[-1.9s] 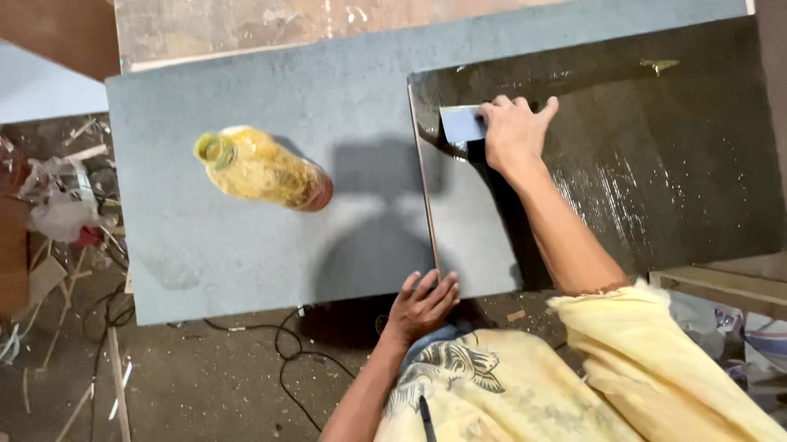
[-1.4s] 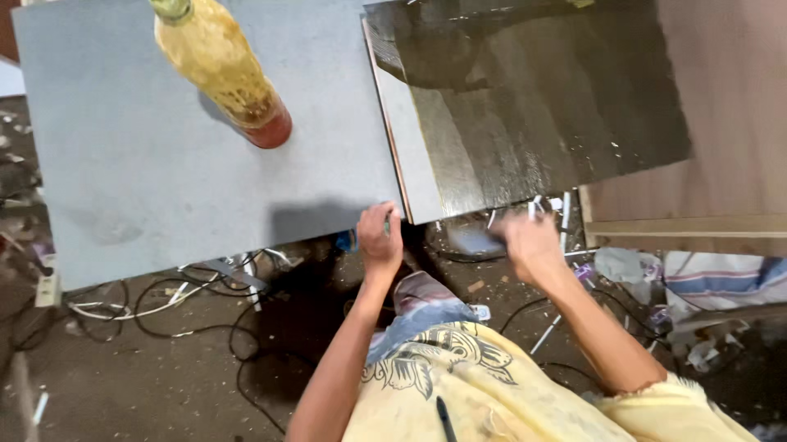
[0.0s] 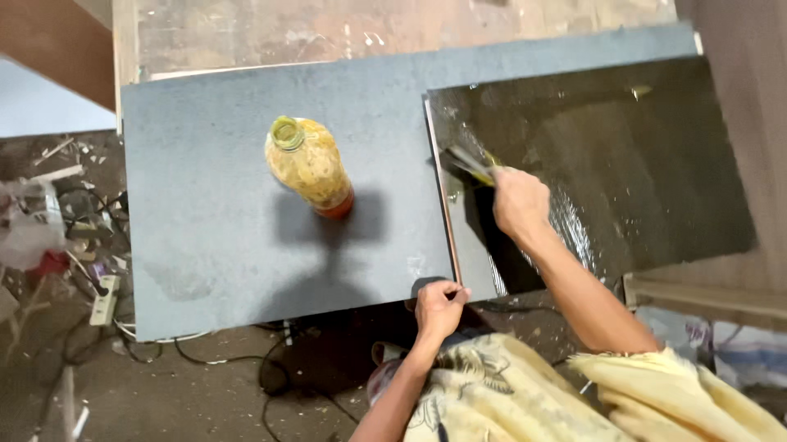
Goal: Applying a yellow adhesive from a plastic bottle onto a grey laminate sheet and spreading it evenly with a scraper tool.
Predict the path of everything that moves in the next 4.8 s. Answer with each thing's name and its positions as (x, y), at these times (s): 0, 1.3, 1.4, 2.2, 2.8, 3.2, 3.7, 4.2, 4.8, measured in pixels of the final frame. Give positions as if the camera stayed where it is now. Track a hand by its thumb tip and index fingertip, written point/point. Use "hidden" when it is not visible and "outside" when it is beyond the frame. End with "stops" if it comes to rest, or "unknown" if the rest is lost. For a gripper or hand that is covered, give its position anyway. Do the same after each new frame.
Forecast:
blue-grey scraper: (472, 165) (475, 226) (484, 211) (542, 217) (468, 91) (472, 139) (509, 220) (594, 314) (716, 155)
left hand: (468, 290)/(465, 289) (465, 289)/(467, 294) (467, 292)/(465, 294) (480, 331)/(471, 328) (495, 292)/(520, 263) (514, 307)/(515, 261) (475, 361)/(451, 320) (458, 367)/(433, 322) (674, 282)/(673, 277)
right hand: (500, 184)/(487, 175) (516, 231)/(503, 226) (516, 222)/(504, 216) (552, 245)/(557, 246) (503, 111)/(476, 93) (509, 134)/(484, 129) (548, 213)/(516, 210) (633, 331)/(610, 307) (736, 194)/(727, 143)

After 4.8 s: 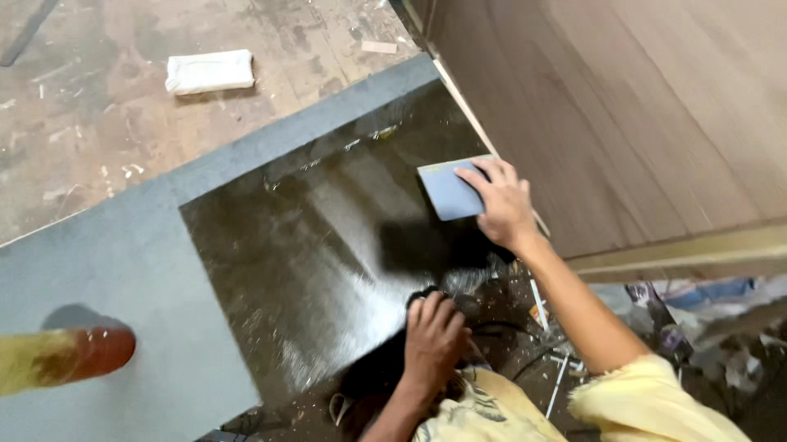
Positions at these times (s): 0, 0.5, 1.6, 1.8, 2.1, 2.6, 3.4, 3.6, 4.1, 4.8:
blue-grey scraper: (456, 188) (411, 120) (423, 114) (423, 114) (420, 114) (449, 122) (490, 154) (472, 147) (459, 155) (497, 243)
dark glue-coated laminate sheet: (350, 239) (350, 239) (350, 239) (350, 239) (350, 239) (350, 239) (350, 239) (350, 239) (350, 239) (368, 238)
left hand: (462, 327)/(458, 323) (481, 281)/(477, 281) (482, 289)/(480, 285) (484, 286)/(481, 284) (484, 282)/(481, 280) (487, 281)/(483, 283) (484, 286)/(483, 289) (487, 286)/(485, 288) (480, 287)/(477, 288) (239, 335)/(203, 344)
right hand: (489, 217)/(460, 175) (441, 127)/(411, 108) (441, 110)/(420, 106) (440, 112)/(421, 106) (443, 117)/(420, 105) (470, 112)/(448, 114) (524, 135)/(492, 141) (509, 142)/(482, 145) (494, 140)/(468, 147) (540, 228)/(503, 224)

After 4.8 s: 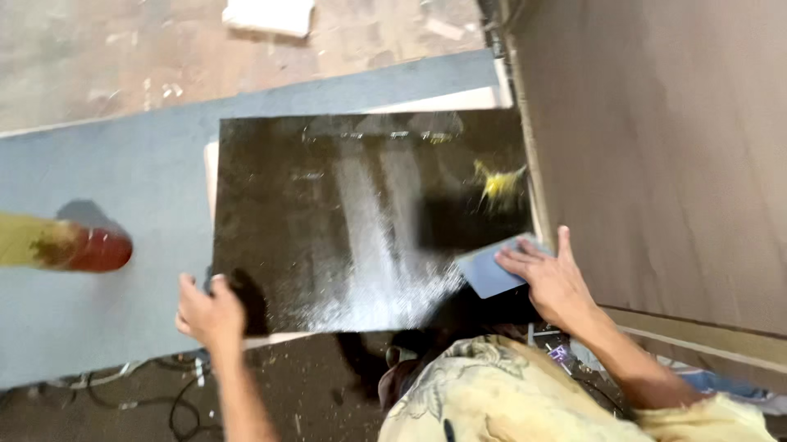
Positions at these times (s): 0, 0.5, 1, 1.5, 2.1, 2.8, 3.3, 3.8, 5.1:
blue-grey scraper: (498, 266) (528, 195) (526, 152) (542, 155) (606, 110) (467, 113) (466, 103) (508, 187) (497, 200)
left hand: (223, 275)/(189, 273) (221, 277)/(216, 278) (213, 290)/(200, 291) (238, 287)/(204, 279) (441, 316)/(440, 313) (440, 314)/(442, 310) (441, 307)/(441, 309) (437, 319)/(442, 310) (438, 309)/(436, 311)
right hand: (548, 265)/(511, 250) (544, 212)/(530, 206) (535, 169)/(543, 161) (551, 175)/(545, 161) (597, 127)/(605, 117) (483, 139)/(467, 102) (499, 124)/(470, 101) (550, 177)/(513, 172) (524, 192)/(514, 199)

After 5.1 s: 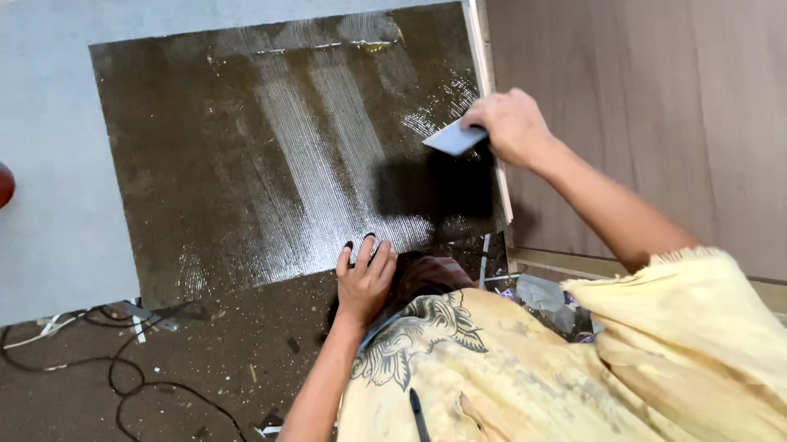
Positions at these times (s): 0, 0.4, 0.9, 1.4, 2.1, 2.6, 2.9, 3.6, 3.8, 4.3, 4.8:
blue-grey scraper: (457, 136) (491, 192) (478, 201) (456, 196) (439, 8) (470, 124) (492, 202) (404, 87) (366, 47) (401, 119) (466, 267)
right hand: (486, 127)/(476, 135) (522, 185)/(510, 189) (509, 209)/(485, 196) (494, 205)/(464, 189) (479, 29)/(446, 5) (505, 131)/(479, 125) (525, 216)/(499, 203) (427, 116)/(423, 73) (414, 66)/(372, 39) (422, 121)/(398, 115) (503, 288)/(470, 266)

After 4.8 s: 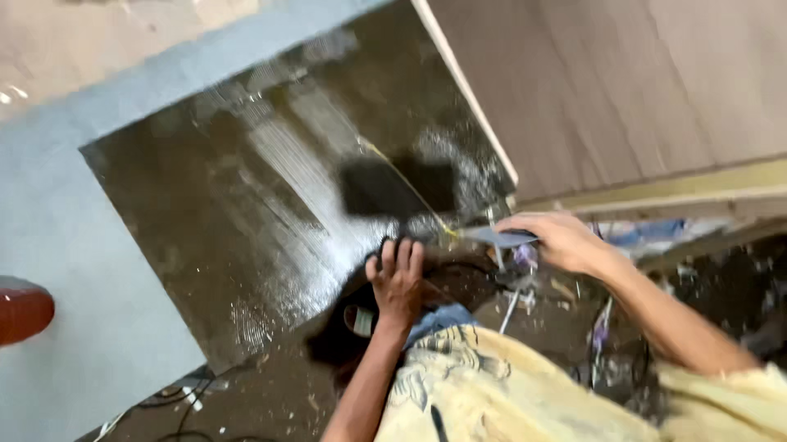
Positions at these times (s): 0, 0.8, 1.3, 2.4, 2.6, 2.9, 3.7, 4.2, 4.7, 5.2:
blue-grey scraper: (497, 236) (353, 51) (350, 46) (476, 195) (500, 239) (514, 185) (321, 68) (314, 59) (374, 127) (458, 223)
left hand: (413, 254)/(420, 249) (419, 251)/(420, 258) (421, 254)/(421, 262) (414, 254)/(417, 255) (409, 252)/(414, 254) (409, 253)/(415, 255) (412, 249)/(414, 259) (411, 249)/(414, 259) (417, 256)/(419, 256) (413, 293)/(412, 292)
right hand: (538, 243)/(500, 233) (389, 65)/(347, 38) (383, 59)/(346, 39) (511, 202)/(477, 187) (533, 233)/(502, 229) (522, 210)/(509, 180) (343, 68)/(315, 58) (343, 55)/(315, 49) (403, 124)/(374, 122) (479, 226)/(457, 218)

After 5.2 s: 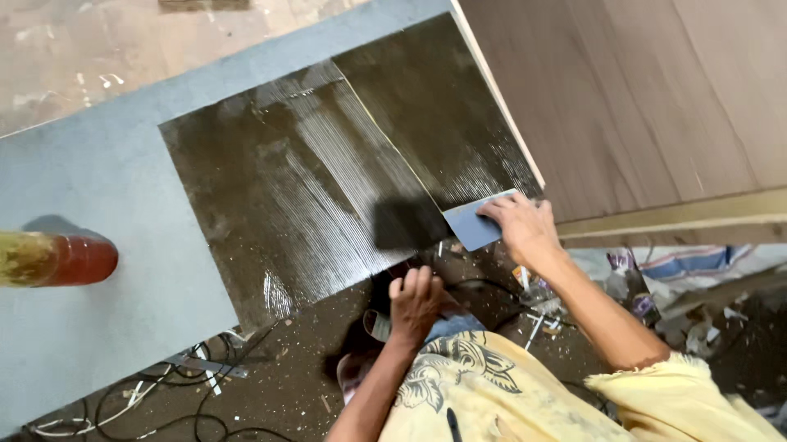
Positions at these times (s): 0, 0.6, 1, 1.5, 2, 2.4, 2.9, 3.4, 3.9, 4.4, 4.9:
blue-grey scraper: (480, 221) (411, 135) (330, 86) (328, 77) (339, 101) (424, 205) (478, 238) (315, 114) (288, 110) (283, 102) (292, 96)
left hand: (431, 285)/(431, 284) (396, 272)/(380, 264) (384, 272)/(369, 268) (385, 271)/(372, 268) (390, 273)/(375, 258) (385, 268)/(377, 253) (347, 300)/(318, 264) (363, 297)/(350, 253) (361, 295)/(347, 246) (354, 291)/(344, 247) (354, 289)/(345, 245)
right hand: (501, 224)/(479, 216) (439, 161)/(416, 144) (342, 87)/(325, 81) (339, 76)/(324, 74) (368, 90)/(349, 94) (440, 197)/(424, 204) (494, 270)/(474, 244) (337, 116)/(309, 106) (314, 110)/(286, 97) (314, 102)/(287, 93) (322, 96)/(293, 87)

